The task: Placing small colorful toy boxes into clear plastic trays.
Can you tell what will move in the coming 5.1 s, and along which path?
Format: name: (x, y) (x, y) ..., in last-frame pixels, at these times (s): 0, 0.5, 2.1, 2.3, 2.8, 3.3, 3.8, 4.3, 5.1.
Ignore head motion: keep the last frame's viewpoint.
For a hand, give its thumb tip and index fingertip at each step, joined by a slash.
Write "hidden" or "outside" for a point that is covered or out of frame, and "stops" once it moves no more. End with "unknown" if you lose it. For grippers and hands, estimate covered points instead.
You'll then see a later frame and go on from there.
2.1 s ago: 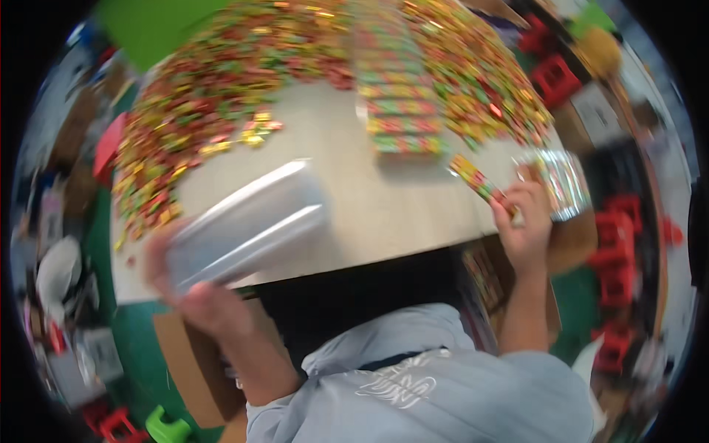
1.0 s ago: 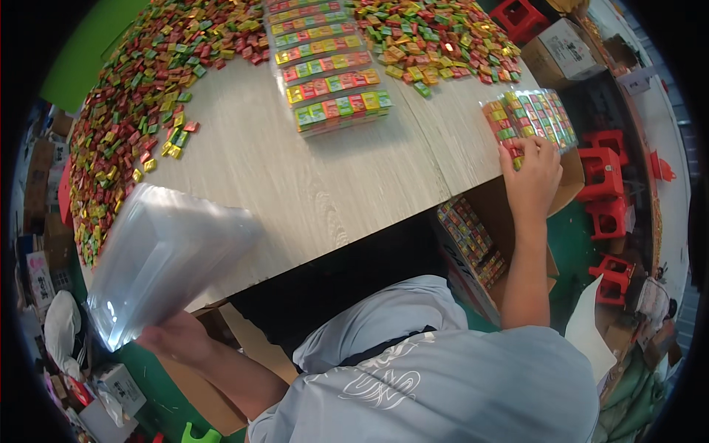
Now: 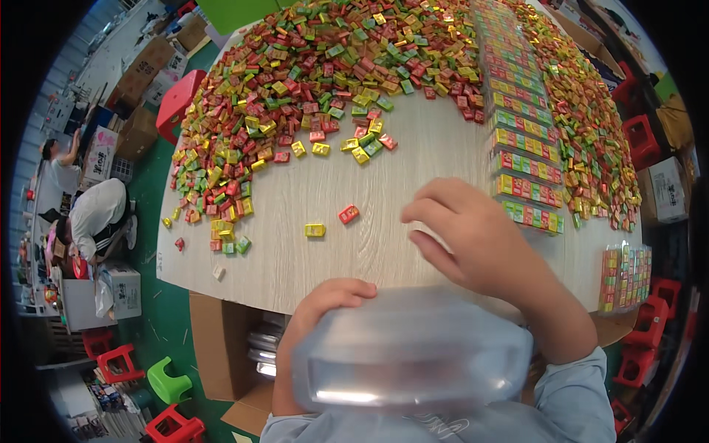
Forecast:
small yellow toy box: (315, 230) (315, 230) (331, 180) (335, 178) (340, 180) (344, 186) stops
small red toy box: (388, 142) (388, 142) (344, 178) (349, 175) (352, 180) (356, 188) stops
small green toy box: (373, 147) (373, 147) (373, 147) (373, 147) (368, 183) stops
small orange-red toy box: (349, 215) hidden (388, 164) (386, 167) (383, 174) (380, 183) stops
small yellow toy box: (360, 155) (360, 155) (360, 155) (360, 155) (360, 155) (360, 155) (404, 176) (391, 188) (389, 189)
small yellow toy box: (349, 144) (349, 144) (349, 144) (349, 144) (349, 144) (349, 144) (323, 158) (322, 171) (320, 168)
left hand: (357, 324)/(360, 300) (315, 296)/(297, 250) (338, 189)/(335, 170) (344, 188)/(342, 168) (350, 193)/(348, 172) (349, 189)/(349, 156) (317, 166)/(315, 158) (317, 175)/(306, 171) (322, 174)/(320, 160)
right hand: (422, 235)/(414, 220) (355, 226)/(356, 215) (396, 176)/(392, 158) (384, 165)/(386, 151) (380, 198)/(379, 186) (377, 185)/(374, 170) (410, 170)/(411, 166) (401, 182)/(402, 178) (389, 149)/(389, 139)

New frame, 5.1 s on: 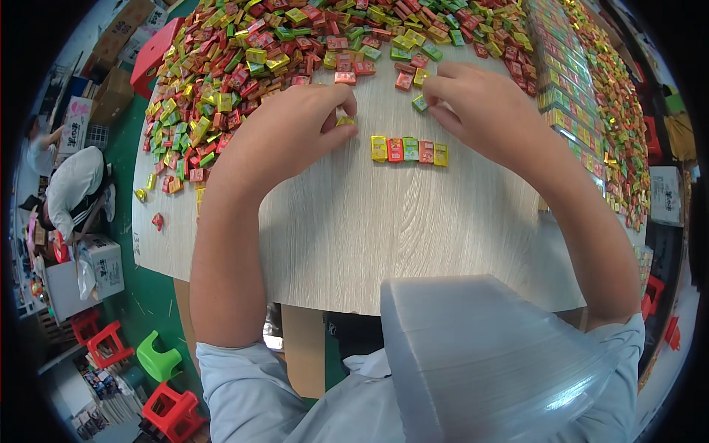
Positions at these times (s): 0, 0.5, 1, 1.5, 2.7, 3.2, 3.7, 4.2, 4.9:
small yellow toy box: (379, 147) (379, 147) (379, 151) (377, 149) hidden hidden (376, 123) (458, 438) hidden
small red toy box: (395, 150) (395, 150) (395, 150) (394, 151) (396, 159) (396, 160) (407, 117) (597, 416) (478, 418)
small green toy box: (411, 150) (411, 150) (411, 150) (411, 150) (412, 159) (411, 158) (432, 115) (635, 367) (521, 421)
small orange-red toy box: (427, 152) (427, 152) (427, 152) (427, 152) (426, 158) (423, 158) (449, 117) (650, 316) (539, 399)
small yellow toy box: (441, 155) (441, 155) (441, 155) (441, 155) (441, 162) (441, 160) (480, 122) (676, 326) (571, 408)
small red toy box: (404, 81) (396, 78) (456, 151) (462, 159) (452, 167) (450, 165) (516, 191) (670, 296) (574, 381)
small green toy box: (421, 102) hidden hidden hidden hidden hidden hidden hidden (579, 368)
small yellow toy box: (345, 121) (346, 118) hidden hidden hidden hidden hidden hidden (354, 137)
left hand: (346, 130)/(343, 112) (350, 126)/(344, 113) (385, 170)/(391, 131) (381, 170)/(388, 131) (392, 174)/(401, 145) (404, 170)/(410, 145) (412, 131)/(427, 89) (436, 290)/(630, 173) (462, 395)/(457, 393)
right hand: (434, 107)/(434, 95) (411, 91)/(402, 71) (471, 160)/(468, 149) (485, 161)/(467, 151) (439, 175)/(432, 144) (434, 170)/(437, 143) (456, 135)/(466, 96) (628, 340)/(678, 281) (536, 378)/(579, 369)

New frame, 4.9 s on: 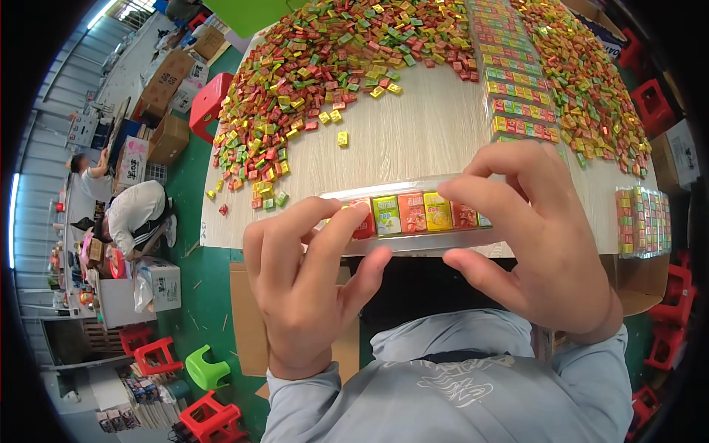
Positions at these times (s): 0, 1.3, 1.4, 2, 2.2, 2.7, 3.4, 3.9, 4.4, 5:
stack of clear plastic trays: (412, 224) (414, 224) (416, 225) (399, 238) (397, 237) (357, 237) (331, 235) (376, 228) stops
single clear plastic tray: (412, 215) (413, 217) (415, 219) (399, 226) (397, 224) (359, 226) (334, 224) (598, 189) (626, 228) (625, 224)
small yellow toy box: hidden (337, 224) (340, 223) (334, 232) (334, 231) (312, 229) (494, 173) (568, 154) (622, 200) (623, 197)
small red toy box: (361, 219) (359, 221) (363, 222) (355, 230) (356, 227) (333, 225) (511, 182) (580, 167) (624, 209) (623, 206)
small green toy box: (387, 215) (384, 219) (387, 220) (377, 227) (375, 224) hidden hidden (595, 180) (626, 217) (625, 215)
small orange-red toy box: (412, 213) (410, 216) (413, 218) (400, 224) (396, 223) hidden hidden (603, 191) (626, 226) (625, 224)
small yellow toy box: (438, 210) (436, 214) (438, 216) (427, 225) (422, 221) hidden hidden (618, 202) (629, 236) (626, 233)
small red toy box: (464, 214) (462, 216) (464, 218) (445, 224) (438, 221) hidden hidden hidden hidden hidden
small green toy box: (484, 217) (486, 214) (488, 217) (466, 224) (457, 224) hidden hidden hidden (628, 257) (624, 253)
left hand: (382, 245)/(350, 206) (339, 241)/(331, 220) (337, 240)/(335, 222) (331, 263)/(332, 227) (329, 271)/(325, 210) (305, 266)/(281, 193) (298, 249)/(251, 184) (300, 269)/(281, 200) (315, 275)/(271, 197) (316, 275)/(269, 198)
right hand: (465, 251)/(453, 195) (460, 253)/(449, 203) (461, 253)/(451, 204) (437, 253)/(438, 205) (431, 251)/(435, 203) (415, 247)/(420, 210) (414, 234)/(416, 200) (608, 219)/(617, 215) (624, 242)/(630, 245) (619, 241)/(628, 240)

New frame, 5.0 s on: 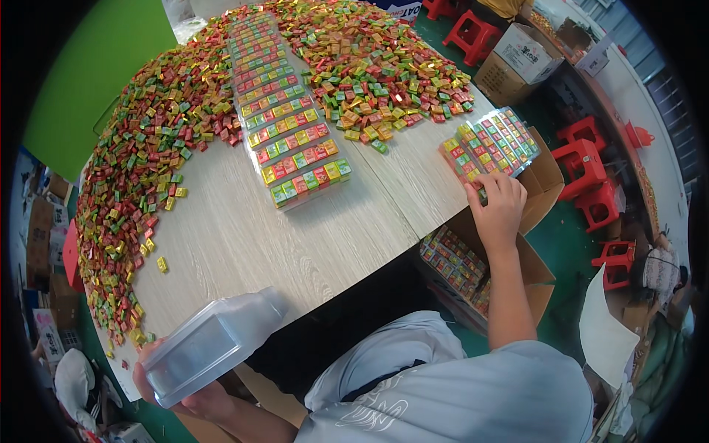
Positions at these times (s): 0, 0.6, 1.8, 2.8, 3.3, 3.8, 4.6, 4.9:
left hand: (181, 405)/(129, 357) (175, 404)/(124, 361) (166, 404)/(122, 360) (160, 404)/(119, 367) (167, 405)/(120, 369) (167, 404)/(120, 369) (174, 410)/(122, 368) (194, 397)/(134, 349)
right hand: (470, 187)/(479, 180) (468, 189)/(474, 176) (461, 189)/(466, 173) (462, 184)/(473, 173) (465, 180)/(478, 170) (470, 176)/(481, 164) (483, 176)/(488, 161) (493, 168)/(495, 152)

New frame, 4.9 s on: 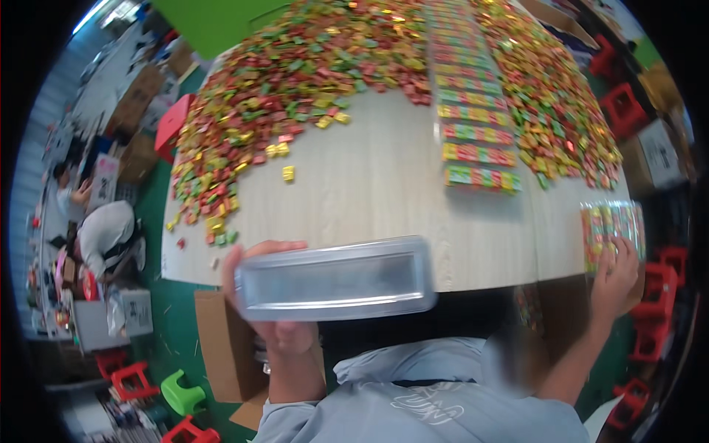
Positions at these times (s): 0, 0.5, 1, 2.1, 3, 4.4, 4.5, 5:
small yellow toy box: (288, 174) (288, 174) hidden hidden hidden (326, 170) stops
small yellow toy box: hidden (318, 125) (318, 125) (324, 131) (324, 156) (344, 162) stops
left hand: (282, 324)/(223, 242) (200, 234)/(203, 190) (302, 139)/(298, 135) (318, 144)/(316, 133) (316, 168)/(316, 162) (333, 177)/(330, 159) (333, 177)/(330, 160) (299, 168)/(292, 159)
right hand: (608, 248)/(615, 236) (391, 157)/(378, 142) (357, 133)/(354, 127) (342, 140)/(345, 132) (337, 162)/(334, 151) (365, 119)/(365, 116) (366, 99)/(359, 92) (362, 102)/(358, 99)

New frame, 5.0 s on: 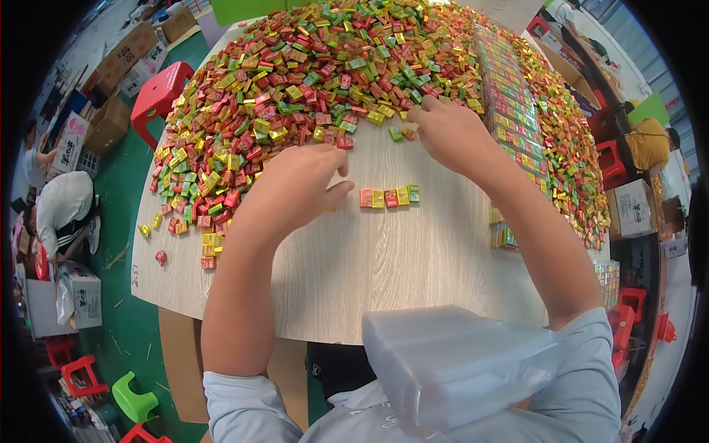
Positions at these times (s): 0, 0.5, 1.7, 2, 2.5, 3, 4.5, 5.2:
small yellow toy box: (378, 198) (378, 198) (372, 202) (372, 200) (371, 199) (376, 202) (482, 385) (473, 370)
small red toy box: (391, 198) (391, 198) (385, 203) (386, 202) (385, 201) (389, 205) (521, 383) (507, 372)
small yellow toy box: (402, 196) (402, 196) (396, 202) (398, 201) (397, 201) (400, 204) (542, 374) (527, 364)
small green toy box: (413, 194) (413, 194) (408, 202) (409, 203) (411, 204) (413, 204) (557, 374) (546, 363)
small orange-red toy box: (366, 198) (366, 198) (361, 201) (361, 201) (362, 202) (367, 202) (490, 415) (469, 394)
small yellow toy box: (333, 207) (339, 199) (350, 201) hidden hidden hidden (432, 416) (415, 387)
small orange toy box: (409, 133) (434, 184) hidden hidden hidden hidden hidden (539, 342)
left hand: (346, 189)/(337, 175) (329, 212)/(324, 196) (358, 214)/(356, 195) (369, 212)/(366, 190) (367, 211)/(372, 190) (370, 214)/(372, 191) (401, 395)/(455, 362) (420, 387)/(447, 343)
right hand: (422, 128)/(414, 121) (440, 187)/(447, 187) (406, 215)/(404, 193) (394, 214)/(399, 191) (394, 213)/(397, 192) (406, 215)/(404, 194) (521, 365)/(548, 337) (505, 361)/(526, 326)

